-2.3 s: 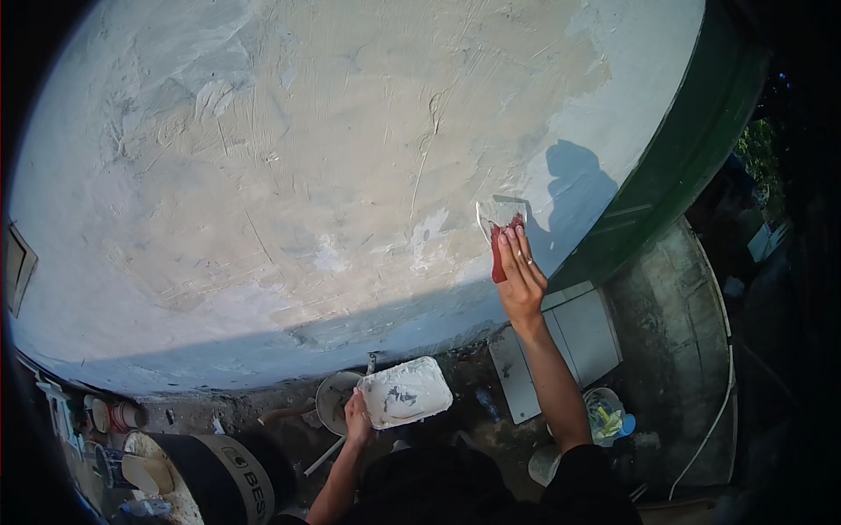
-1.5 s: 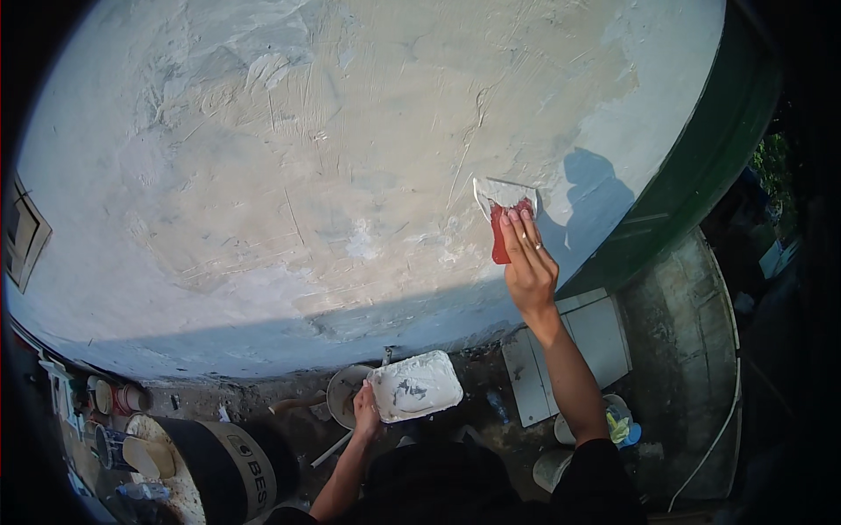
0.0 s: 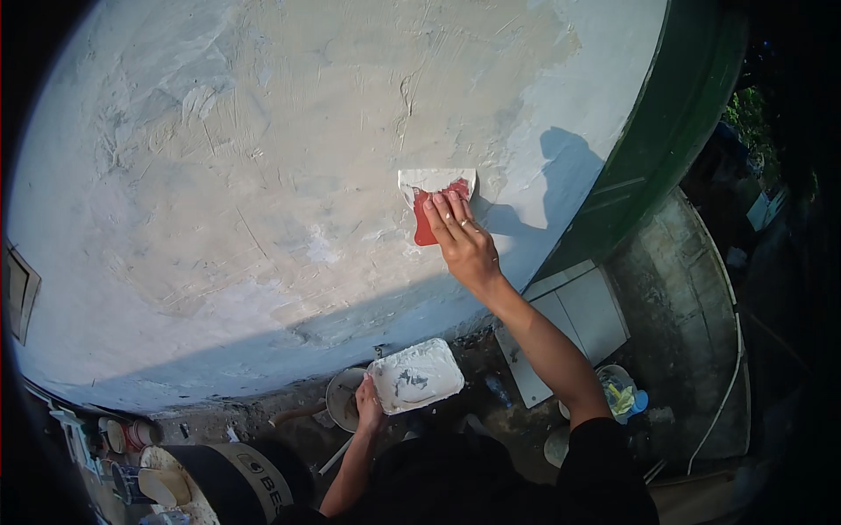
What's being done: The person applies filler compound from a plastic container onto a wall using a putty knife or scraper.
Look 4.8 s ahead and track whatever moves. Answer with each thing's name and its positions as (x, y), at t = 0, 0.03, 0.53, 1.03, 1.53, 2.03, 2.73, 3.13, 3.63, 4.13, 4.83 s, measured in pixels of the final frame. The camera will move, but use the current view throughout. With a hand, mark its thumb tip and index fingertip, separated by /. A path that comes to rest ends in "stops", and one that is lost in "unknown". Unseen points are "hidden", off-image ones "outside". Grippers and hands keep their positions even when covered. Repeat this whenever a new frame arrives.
red-handled putty scraper: (436, 199) (435, 211) (473, 283) (498, 340) (479, 353) (470, 357) (475, 360) (479, 356) (485, 355) (486, 354) (493, 290)
white rectangular plastic filler container: (415, 377) (418, 375) (409, 372) (451, 360) (471, 361) (479, 366) (483, 366) (483, 362) (482, 360) (487, 358) (472, 335)
left hand: (365, 375)/(386, 373) (365, 374)/(386, 373) (359, 375)/(379, 371) (402, 365)/(407, 350) (426, 361)/(433, 346) (433, 358)/(442, 345) (436, 359)/(444, 346) (437, 356)/(444, 343) (439, 356)/(446, 346) (444, 356)/(452, 347) (423, 337)/(440, 332)
right hand: (448, 227)/(436, 200) (441, 241)/(429, 217) (485, 296)/(478, 281) (504, 355)/(502, 345) (504, 357)/(489, 353) (488, 355)/(473, 355) (498, 355)/(480, 362) (502, 353)/(493, 354) (502, 355)/(492, 355) (495, 355)/(484, 356) (508, 300)/(497, 293)

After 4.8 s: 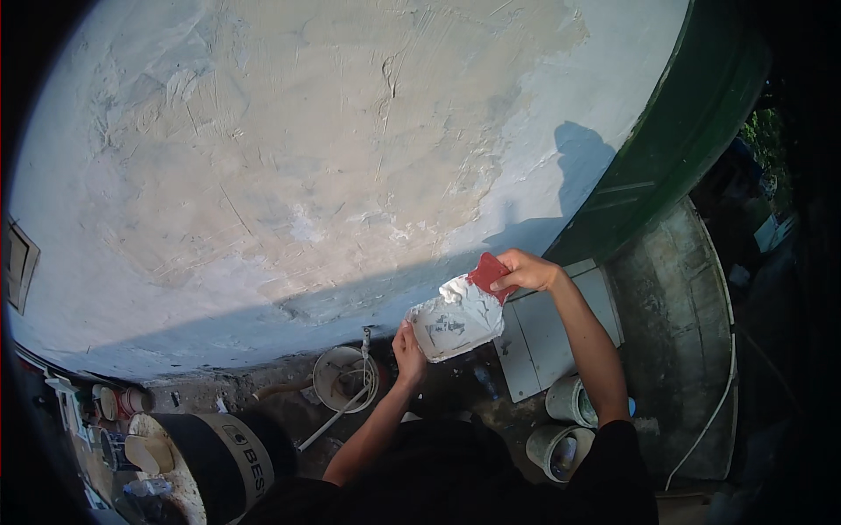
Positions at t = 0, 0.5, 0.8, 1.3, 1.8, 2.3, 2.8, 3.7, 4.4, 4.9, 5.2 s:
red-handled putty scraper: (478, 281) (495, 176) (577, 105) (496, 203) (513, 207) (590, 120) (514, 185) (485, 185) (507, 85) (473, 213) (540, 95)
white rectangular plastic filler container: (455, 324) (436, 303) (427, 322) (427, 336) (428, 339) (419, 340) (417, 340) (421, 343) (419, 350) stops
left hand: (405, 323)/(423, 318) (383, 303)/(403, 302) (375, 322)/(393, 320) (374, 334)/(393, 334) (374, 339)/(393, 338) (367, 342)/(387, 340) (364, 342)/(384, 339) (367, 345)/(388, 343) (366, 352)/(385, 348) stops
right hand: (493, 292)/(482, 284) (513, 188)/(510, 176) (581, 140)/(583, 119) (495, 222)/(491, 197) (528, 212)/(525, 201) (588, 153)/(589, 132) (514, 211)/(521, 185) (490, 211)/(480, 185) (511, 127)/(500, 96) (490, 236)/(479, 211) (554, 137)/(540, 105)

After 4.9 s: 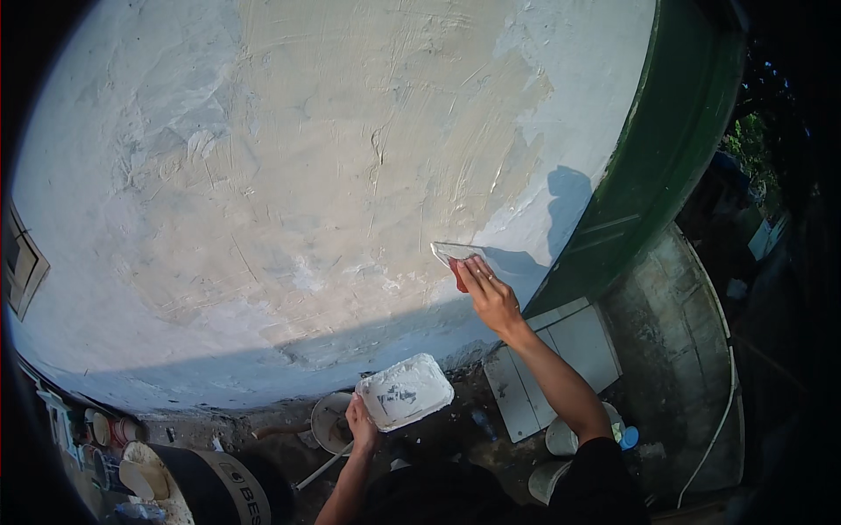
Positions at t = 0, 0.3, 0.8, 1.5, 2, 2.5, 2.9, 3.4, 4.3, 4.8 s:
red-handled putty scraper: (459, 262) (513, 152) (446, 282) (442, 199) (413, 309) (398, 211) (401, 316) (398, 266) (410, 317) (411, 139)
white rectangular plastic filler container: (406, 392) (410, 392) (402, 390) (400, 393) (380, 404) (379, 400) (372, 403) (375, 400) (363, 401) (381, 396)
left hand: (354, 395)/(373, 392) (358, 395)/(376, 393) (352, 393)/(370, 390) (349, 396)/(368, 391) (330, 408)/(349, 406) (329, 400)/(347, 399) (323, 405)/(341, 403) (325, 400)/(343, 397) (315, 402)/(334, 400) (330, 395)/(349, 394)
right hand: (475, 282)/(464, 261) (527, 188)/(512, 161) (456, 302)/(447, 282) (452, 230)/(437, 206) (423, 328)/(414, 310) (408, 246)/(391, 220) (404, 336)/(395, 318) (425, 277)/(408, 262) (421, 337)/(411, 316) (431, 184)/(402, 152)

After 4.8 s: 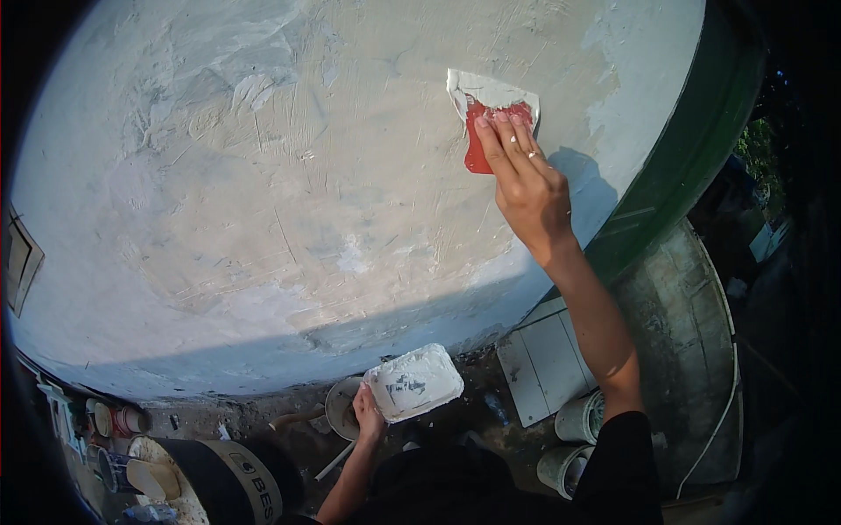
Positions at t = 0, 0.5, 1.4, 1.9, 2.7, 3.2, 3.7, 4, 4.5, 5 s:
red-handled putty scraper: (490, 115) (431, 307) (471, 268) (553, 133) (475, 294) (501, 152) (491, 281) (532, 72) (463, 305) (584, 81)
white rectangular plastic filler container: (414, 383) (380, 400) (396, 393) (410, 388) (390, 394) (418, 383) (401, 389) (423, 382) (403, 391) (423, 380)
left hand: (360, 384)/(379, 382) (332, 403)/(349, 398) (345, 396)/(362, 391) (357, 390)/(376, 386) (341, 399)/(358, 394) (364, 387)/(384, 385) (352, 396)/(369, 390) (369, 386)/(389, 383) (353, 398)/(370, 392) (369, 383)/(389, 379)
right hand: (505, 165)/(484, 128) (439, 329)/(430, 309) (472, 289)/(463, 270) (564, 174)/(555, 143) (485, 312)/(475, 294) (499, 192)/(490, 162) (504, 297)/(493, 278) (540, 121)/(531, 85) (468, 320)/(459, 303) (595, 122)/(588, 90)

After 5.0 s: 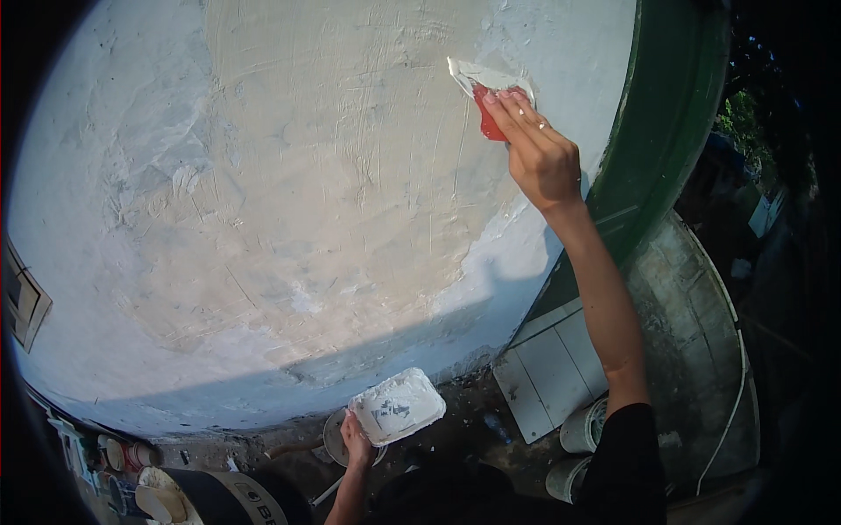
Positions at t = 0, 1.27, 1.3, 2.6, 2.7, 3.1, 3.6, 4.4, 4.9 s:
red-handled putty scraper: (491, 96) (428, 291) (428, 300) (510, 259) (539, 217) (523, 145) (513, 224) (481, 278) (508, 85)
white rectangular plastic filler container: (397, 407) (392, 413) (391, 412) (417, 402) (415, 404) (420, 400) (407, 403) stops
left hand: (345, 412)/(365, 407) (343, 421)/(362, 416) (343, 421)/(361, 416) (365, 409)/(382, 403) (365, 410)/(382, 404) (368, 408)/(385, 403) (358, 410)/(377, 404) stops
right hand: (512, 135)/(495, 105) (436, 312)/(422, 298) (437, 320)/(423, 306) (525, 277)/(513, 258) (559, 238)/(547, 220) (539, 177)/(524, 156) (533, 244)/(521, 225) (497, 294)/(484, 277) (524, 125)/(505, 96)

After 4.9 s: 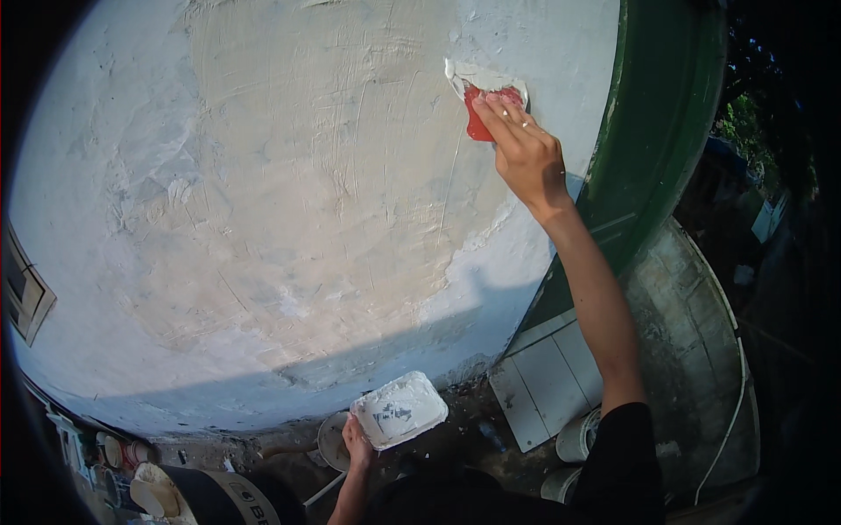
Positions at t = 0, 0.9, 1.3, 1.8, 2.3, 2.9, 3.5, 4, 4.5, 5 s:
red-handled putty scraper: (486, 96) (503, 359) (482, 382) (452, 393) (442, 399) (433, 403) (434, 408) (429, 416) (427, 415) (439, 419)
white rectangular plastic filler container: (398, 411) (426, 401) (440, 406) (458, 413) (457, 418) (459, 421) (457, 422) (460, 424) (457, 421) (453, 413)
left hand: (347, 416)/(366, 410) (379, 405)/(389, 394) unknown
right hand: (504, 136)/(482, 107) (514, 363)/(512, 355) (502, 385)/(498, 376) (465, 400)/(449, 398) (459, 401)/(444, 397) (445, 400)/(431, 401) (448, 405)/(433, 406) (447, 412)/(425, 421) (448, 412)/(431, 418) (458, 414)/(436, 426)

